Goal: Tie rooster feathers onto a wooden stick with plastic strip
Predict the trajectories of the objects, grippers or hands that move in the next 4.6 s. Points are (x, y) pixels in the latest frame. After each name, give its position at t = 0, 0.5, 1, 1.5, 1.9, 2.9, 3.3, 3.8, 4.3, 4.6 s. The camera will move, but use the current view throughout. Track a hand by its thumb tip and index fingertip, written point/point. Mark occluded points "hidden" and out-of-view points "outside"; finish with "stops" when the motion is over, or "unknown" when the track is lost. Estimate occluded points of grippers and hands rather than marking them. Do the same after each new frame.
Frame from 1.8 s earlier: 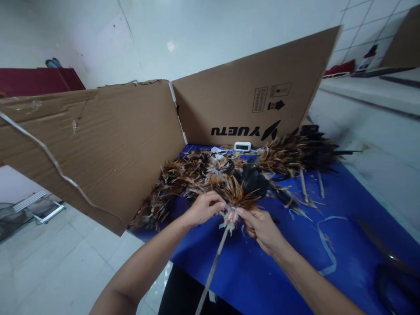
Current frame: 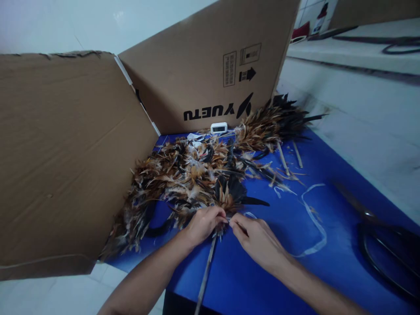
long translucent plastic strip: (308, 252) (304, 252) (313, 263) (312, 257) (314, 257) stops
left hand: (224, 218)/(225, 218) (223, 223)/(227, 219) (220, 220)/(226, 218) (221, 217)/(221, 220) (221, 222)/(223, 225) (220, 230)/(221, 228) (220, 231)/(221, 230) stops
right hand: (234, 222)/(233, 232) (227, 233)/(229, 243) (231, 218)/(224, 220) (231, 222)/(229, 231) (232, 215)/(223, 216) (232, 216)/(222, 216) (230, 214)/(225, 219) (232, 213)/(227, 217) (234, 216)/(227, 217) (232, 216)/(225, 219)

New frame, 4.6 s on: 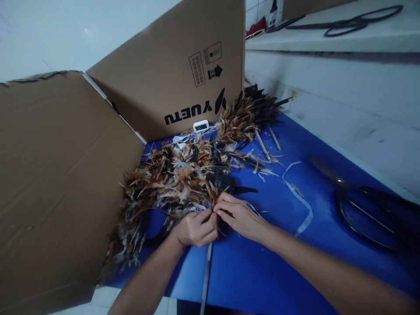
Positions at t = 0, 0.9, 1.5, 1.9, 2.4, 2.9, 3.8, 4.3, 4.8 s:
wooden stick with rooster feathers: (214, 207) (215, 218) (213, 218) (213, 218) (214, 216) (214, 215) (213, 218) stops
long translucent plastic strip: (300, 231) (299, 236) (299, 239) (295, 237) (296, 231) (295, 229) (288, 229) (284, 230) (283, 230)
left hand: (215, 229)/(214, 226) (206, 214)/(209, 220) (213, 216)/(210, 217) (214, 218)/(210, 217) (213, 221)/(217, 222) (213, 225)/(218, 220) (211, 219)/(215, 222) (211, 218)/(213, 221) (212, 218)/(210, 221)
right hand: (221, 210)/(215, 214) (229, 216)/(228, 221) (224, 213)/(222, 218) (222, 216)/(222, 221) (221, 220)/(223, 226) (221, 222)/(226, 223) (219, 221)/(214, 217) (216, 217)/(210, 219) (215, 217)/(213, 225)

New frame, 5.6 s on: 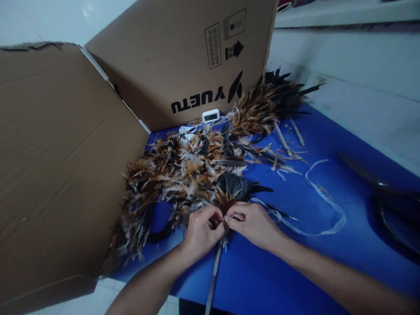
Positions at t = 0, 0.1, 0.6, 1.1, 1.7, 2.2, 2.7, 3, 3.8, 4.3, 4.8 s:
long translucent plastic strip: (315, 234) (316, 234) (317, 234) (315, 233) (313, 232) (312, 230) (314, 231) (314, 231) (310, 231) (307, 232) (305, 232)
right hand: (230, 218)/(227, 224) (230, 218)/(227, 223) (231, 216)/(231, 225) (232, 218)/(229, 225) (230, 218)/(226, 222) (232, 219)/(233, 226) (232, 220)/(234, 226) (232, 219)/(234, 227) (230, 219)/(224, 221) (232, 219)/(231, 225) (227, 219)/(229, 226)

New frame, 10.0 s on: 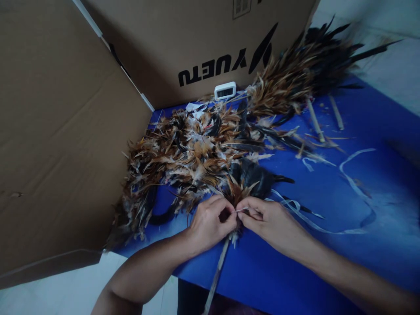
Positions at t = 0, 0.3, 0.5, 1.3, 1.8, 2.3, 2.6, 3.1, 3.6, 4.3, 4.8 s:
wooden stick with rooster feathers: (236, 211) (237, 211) (238, 211) (238, 212) (239, 212) (238, 212) (237, 211) (236, 210) (237, 211) (236, 211) (226, 206)
long translucent plastic strip: (340, 232) (340, 233) (340, 232) (342, 233) (342, 233) (342, 233) (341, 233) (341, 231) (341, 231) (360, 239) (368, 239)
left hand: (233, 213)/(236, 216) (235, 215)/(238, 218) (234, 216)/(237, 218) (235, 215)/(237, 208) (235, 213)/(237, 207) (233, 214)/(238, 211) (235, 211)/(234, 214) (239, 210)/(232, 209) (236, 210)/(229, 203) (245, 226)/(237, 218) (232, 209)/(231, 216)
right hand: (241, 214)/(239, 215) (243, 214)/(240, 216) (244, 213)/(244, 216) (245, 212)/(242, 214) (245, 212)/(243, 216) (244, 212)/(242, 217) (244, 211)/(243, 217) (244, 212)/(243, 217) (244, 214)/(242, 216) (244, 208)/(242, 211) (244, 213)/(239, 206)

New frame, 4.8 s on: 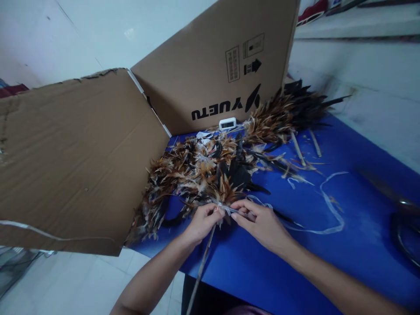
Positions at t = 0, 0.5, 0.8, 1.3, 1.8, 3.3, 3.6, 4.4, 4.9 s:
wooden stick with rooster feathers: (222, 208) (225, 207) (226, 204) (227, 201) (235, 202) (233, 202) (233, 203) (230, 203) (229, 203)
long translucent plastic strip: (315, 232) (318, 234) (319, 234) (320, 233) (324, 235) (323, 235) stops
left hand: (225, 210)/(226, 218) (227, 208)/(228, 212) (229, 205)/(229, 210) (230, 201)/(230, 209) (238, 205)/(237, 214) (236, 204)/(235, 213) (235, 203)/(235, 214) (232, 201)/(234, 210) (231, 207)/(230, 206)
right hand: (234, 214)/(232, 210) (235, 212)/(234, 215) (237, 213)/(232, 220) (239, 211)/(238, 202) (249, 198)/(242, 200) (244, 207)/(239, 210) (240, 210)/(236, 218) (238, 210)/(231, 212) (244, 199)/(237, 198)

